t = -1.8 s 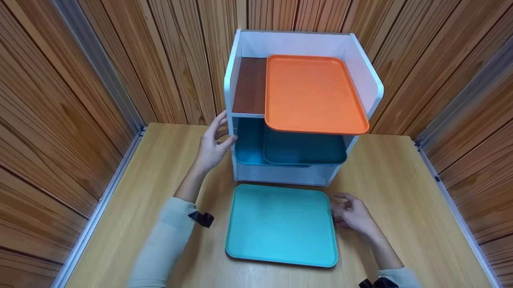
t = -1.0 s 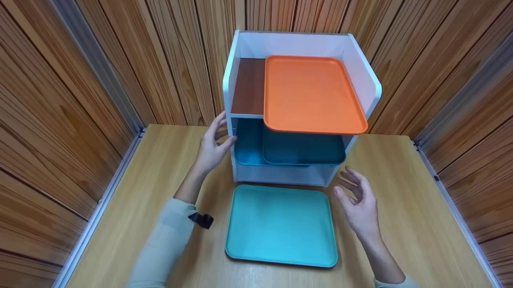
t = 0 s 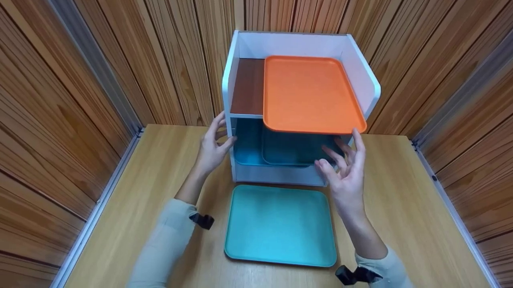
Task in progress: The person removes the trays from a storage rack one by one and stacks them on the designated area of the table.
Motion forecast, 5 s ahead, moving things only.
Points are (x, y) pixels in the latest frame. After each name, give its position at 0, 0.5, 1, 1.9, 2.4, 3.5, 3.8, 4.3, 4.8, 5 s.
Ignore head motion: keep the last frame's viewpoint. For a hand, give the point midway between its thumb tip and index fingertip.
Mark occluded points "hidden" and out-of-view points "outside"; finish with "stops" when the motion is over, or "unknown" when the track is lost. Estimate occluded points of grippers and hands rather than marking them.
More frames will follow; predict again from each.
orange tray: (309, 92) (309, 92) (309, 92) (310, 95) (310, 98) (311, 111) (312, 114) (315, 121) (315, 127) (316, 129)
right hand: (342, 145) (331, 129) (328, 118) (344, 120) (344, 125) (358, 140) (364, 142) (378, 146) (382, 149) (383, 152)

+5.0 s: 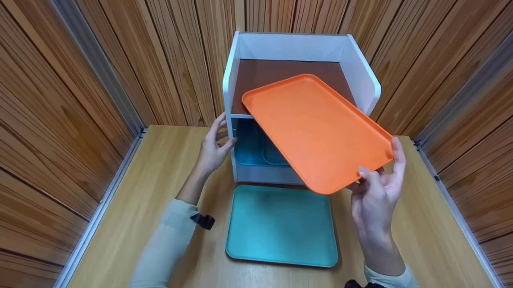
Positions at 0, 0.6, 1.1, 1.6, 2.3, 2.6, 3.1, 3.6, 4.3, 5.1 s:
orange tray: (317, 129) (319, 135) (322, 141) (322, 145) (322, 154) (321, 160) (316, 174) (309, 185) (301, 205) (297, 221)
right hand: (383, 152) (391, 155) (397, 156) (398, 156) (398, 162) (395, 166) (386, 174) (375, 180) (363, 191) (353, 201)

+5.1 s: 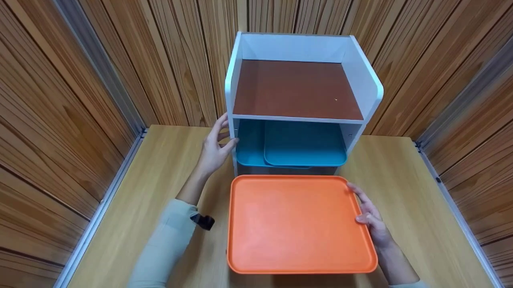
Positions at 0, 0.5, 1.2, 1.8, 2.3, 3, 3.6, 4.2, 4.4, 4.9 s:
orange tray: (298, 222) (295, 221) (289, 223) (287, 224) stops
right hand: (355, 202) (349, 203) (342, 207) (337, 210) (337, 209) (338, 206) (337, 210) (335, 214) stops

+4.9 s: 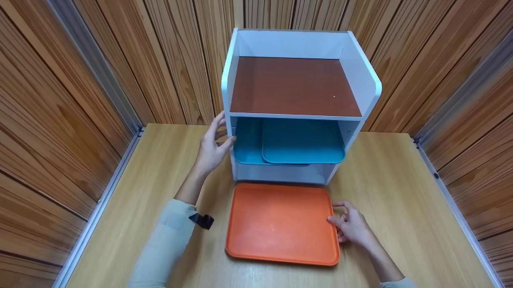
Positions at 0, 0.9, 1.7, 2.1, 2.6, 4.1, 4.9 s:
right hand: (333, 212) (344, 187) (341, 161) (339, 154) (339, 153) (345, 151) (349, 156)

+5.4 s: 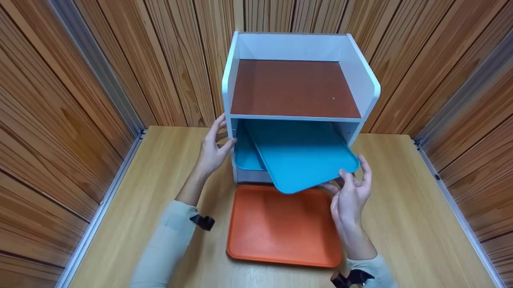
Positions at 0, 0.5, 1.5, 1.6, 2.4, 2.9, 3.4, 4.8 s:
blue tray: (298, 147) (298, 153) (301, 157) (301, 158) (310, 170) (311, 175) (309, 184) (307, 205)
right hand: (357, 163) (362, 165) (365, 166) (364, 167) (379, 173) (381, 173) (376, 173) (368, 180)

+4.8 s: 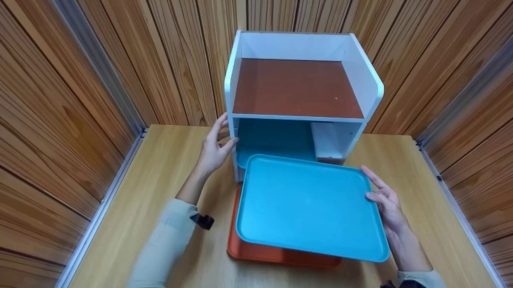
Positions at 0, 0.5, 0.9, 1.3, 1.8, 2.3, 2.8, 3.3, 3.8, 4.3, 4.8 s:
blue tray: (309, 206) (307, 217) (302, 221) (299, 223) (292, 226) (288, 227) (287, 229) (283, 222) stops
right hand: (371, 181) (366, 186) (361, 190) (356, 194) (346, 199) (340, 200) (335, 201) (334, 198) (337, 198) stops

